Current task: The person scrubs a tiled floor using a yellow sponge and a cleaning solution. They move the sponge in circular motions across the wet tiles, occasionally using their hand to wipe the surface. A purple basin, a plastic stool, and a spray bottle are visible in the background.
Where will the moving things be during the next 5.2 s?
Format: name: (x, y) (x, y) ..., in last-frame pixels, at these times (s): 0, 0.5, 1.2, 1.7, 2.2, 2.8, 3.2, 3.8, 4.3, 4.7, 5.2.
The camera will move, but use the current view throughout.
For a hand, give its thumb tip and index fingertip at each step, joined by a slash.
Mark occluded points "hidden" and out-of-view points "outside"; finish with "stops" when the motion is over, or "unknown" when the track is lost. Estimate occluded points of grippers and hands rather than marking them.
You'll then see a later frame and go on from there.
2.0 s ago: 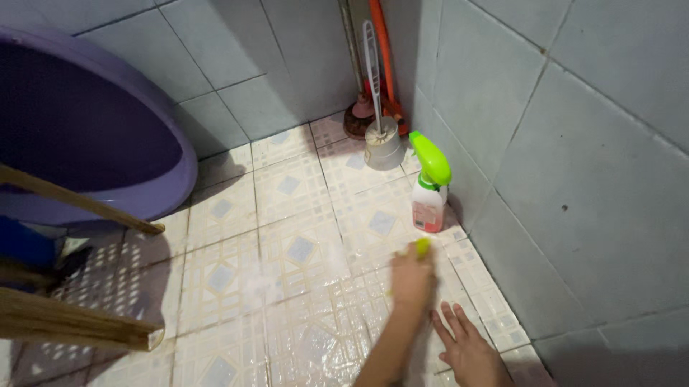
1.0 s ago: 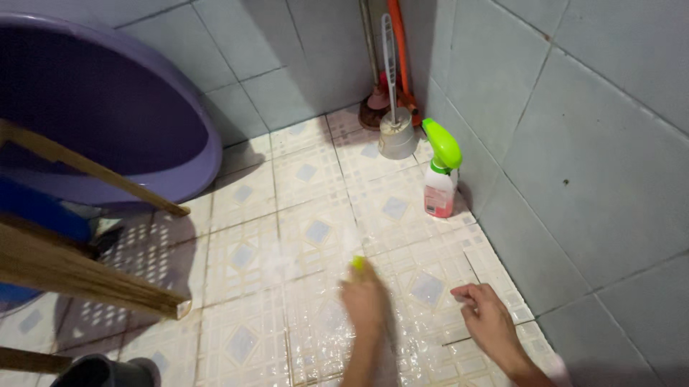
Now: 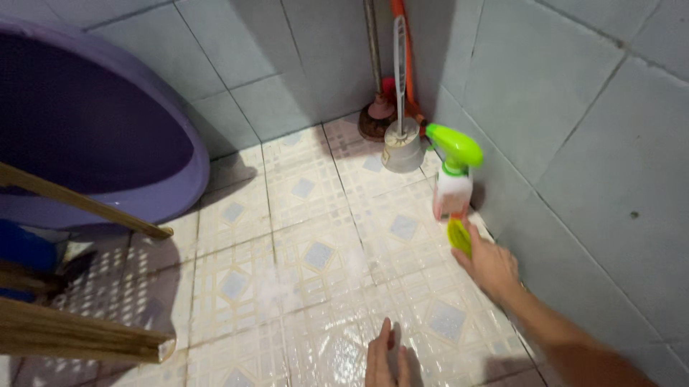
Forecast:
yellow scrub brush: (460, 236) (525, 343) (541, 367) (469, 238) (526, 324) (516, 290) (504, 282) (537, 330) (486, 243) (365, 298) (432, 271)
left hand: (399, 347)/(385, 322) (425, 337)/(416, 311) (427, 346)/(416, 318) (421, 336)/(406, 306) (451, 352)/(435, 317) (439, 344)/(425, 310) (446, 341)/(430, 306) (437, 339)/(423, 305) (429, 353)/(415, 320) (390, 386)/(371, 354) outside/(342, 363)
right hand: (453, 252)/(467, 222) (516, 365)/(525, 321) outside/(544, 342) (462, 256)/(471, 221) (520, 346)/(539, 308) (510, 310)/(531, 279) (497, 300)/(516, 267) (529, 344)/(550, 309) (472, 257)/(493, 232) (363, 325)/(366, 287) (421, 282)/(433, 257)

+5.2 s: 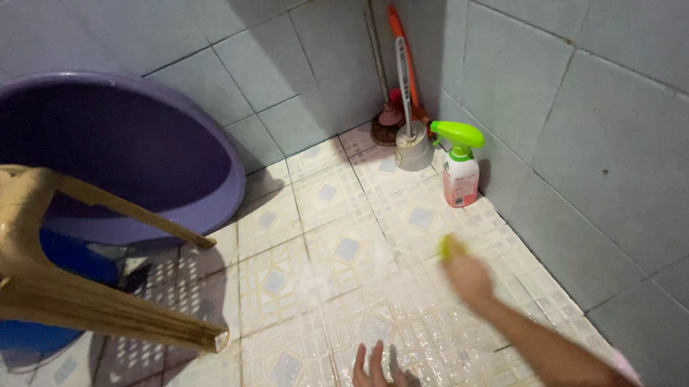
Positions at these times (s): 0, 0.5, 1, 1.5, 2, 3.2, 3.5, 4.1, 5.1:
yellow scrub brush: (450, 249) (496, 253) (478, 268) (482, 286) (452, 263) (438, 286) (473, 313) (423, 318) (548, 338)
left hand: (395, 366)/(377, 341) (404, 370)/(387, 345) (412, 369)/(393, 342) (415, 367)/(395, 344) (424, 355)/(403, 331) (427, 380)/(407, 355) (420, 386)/(400, 361) (425, 386)/(403, 360) (467, 384)/(446, 354)
right hand: (442, 259)/(450, 237) (485, 266)/(500, 239) (473, 285)/(482, 252) (483, 306)/(472, 271) (458, 282)/(442, 251) (440, 309)/(434, 276) (474, 334)/(459, 295) (426, 338)/(414, 308) (540, 354)/(549, 322)

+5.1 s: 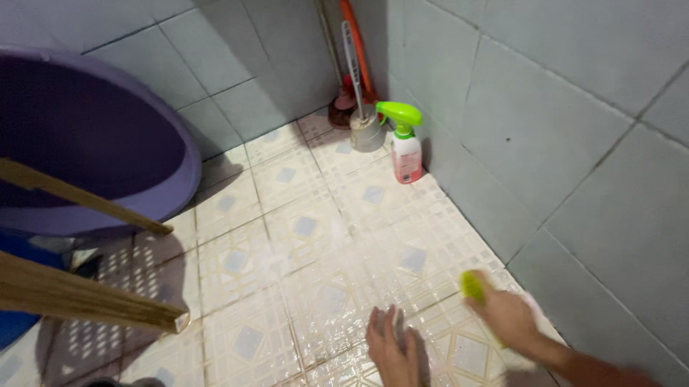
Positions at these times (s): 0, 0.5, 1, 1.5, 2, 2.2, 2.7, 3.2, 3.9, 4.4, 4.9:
yellow scrub brush: (473, 287) (396, 300) (390, 322) (477, 281) (397, 319) (462, 284) (416, 313) (498, 271) (494, 269) (391, 319) (432, 283)
left hand: (407, 331)/(390, 309) (411, 315)/(399, 300) (402, 351)/(401, 316) (471, 304)/(480, 288) (393, 344)/(406, 324) (455, 308)/(468, 292) (406, 340)/(424, 318) (488, 297)/(501, 283) (484, 293)/(497, 277) (387, 344)/(402, 322) (425, 310)/(440, 289)
right hand: (467, 300)/(474, 274) (397, 307)/(392, 288) (477, 288)/(471, 281) (513, 326)/(503, 318) (516, 318)/(508, 311) (528, 341)/(522, 334) (522, 328)/(518, 317) (518, 305)/(507, 285) (530, 328)/(512, 311) (527, 325)/(506, 307) (528, 324)/(506, 309)

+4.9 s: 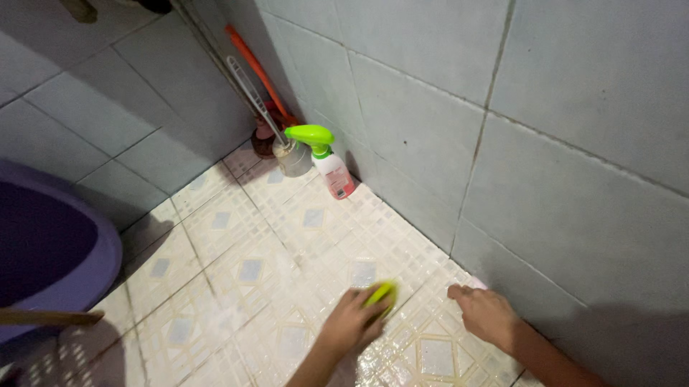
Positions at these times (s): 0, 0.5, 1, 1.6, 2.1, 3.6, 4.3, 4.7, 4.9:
yellow scrub brush: (381, 296) (425, 263) (342, 329) (362, 298) (317, 285) (292, 272) (333, 239) (411, 238) (368, 214)
left hand: (380, 324)/(390, 300) (424, 292)/(433, 268) (341, 353)/(353, 329) (357, 325)/(368, 303) (323, 304)/(322, 284) (304, 289)/(299, 266) (350, 261)/(337, 235) (404, 252)/(400, 225) (381, 232)/(373, 213)
right hand: (479, 309)/(459, 299) (458, 313)/(439, 300) (452, 317)/(441, 301) (452, 311)/(441, 301) (411, 303)/(404, 278) (425, 304)/(405, 282) (395, 309)/(405, 278) (402, 316)/(411, 284) (412, 312)/(417, 269)

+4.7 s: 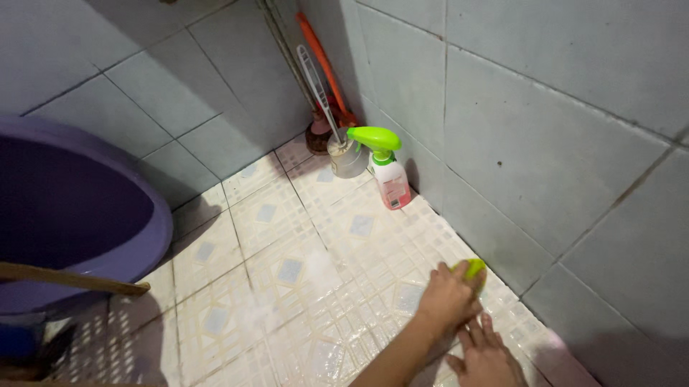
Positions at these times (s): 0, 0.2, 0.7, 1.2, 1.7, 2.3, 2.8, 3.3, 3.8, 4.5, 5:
yellow scrub brush: (473, 270) (424, 234) (413, 253) (419, 280) (428, 256) (429, 283) (330, 317) (488, 326) outside (500, 318) (496, 322)
left hand: (462, 285)/(460, 252) (436, 257)/(430, 234) (422, 277)/(417, 252) (425, 305)/(425, 277) (435, 278)/(434, 253) (440, 308)/(433, 279) (351, 350)/(345, 320) (489, 359)/(500, 326) outside (493, 348)/(506, 324) (490, 355)/(505, 327)
right hand: (450, 356)/(463, 320) (463, 355)/(475, 306) (515, 347)/(509, 311) (515, 337)/(501, 301) (480, 362)/(499, 317) (472, 377)/(501, 325) (472, 374)/(499, 321) (513, 363)/(512, 311) (530, 360)/(528, 303) (525, 382)/(510, 351) outside/(533, 372)

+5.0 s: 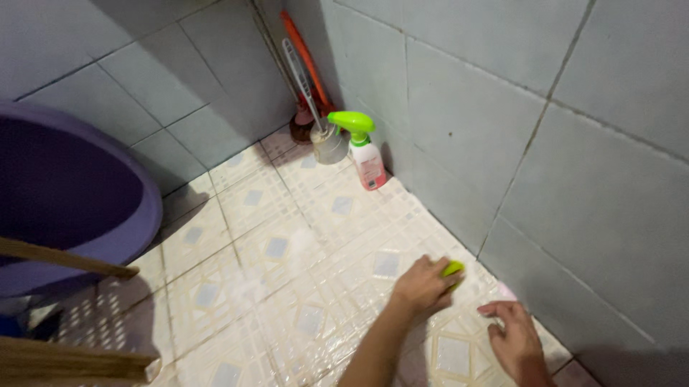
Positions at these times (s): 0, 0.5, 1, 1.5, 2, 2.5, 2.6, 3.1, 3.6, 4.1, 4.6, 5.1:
yellow scrub brush: (452, 272) (370, 322) (323, 262) (324, 247) (345, 291) (391, 298) (375, 296) (370, 327) (349, 275) (305, 239) (349, 311) (329, 266)
left hand: (447, 299)/(459, 276) (375, 346)/(386, 318) (332, 279)/(330, 262) (335, 261)/(332, 244) (351, 313)/(350, 287) (381, 309)/(384, 289) (374, 306)/(378, 285) (367, 333)/(370, 314) (358, 291)/(354, 272) (322, 244)/(310, 235) (371, 320)/(349, 300) (348, 275)/(330, 256)
right hand: (493, 327)/(482, 312) (464, 312)/(454, 300) (418, 297)/(423, 284) (423, 292)/(424, 276) (423, 297)/(420, 274) (426, 297)/(422, 275) (424, 298)/(421, 275) (419, 302)/(425, 274) (414, 302)/(418, 276) (418, 302)/(419, 271) (426, 309)/(421, 277) (425, 308)/(420, 273)

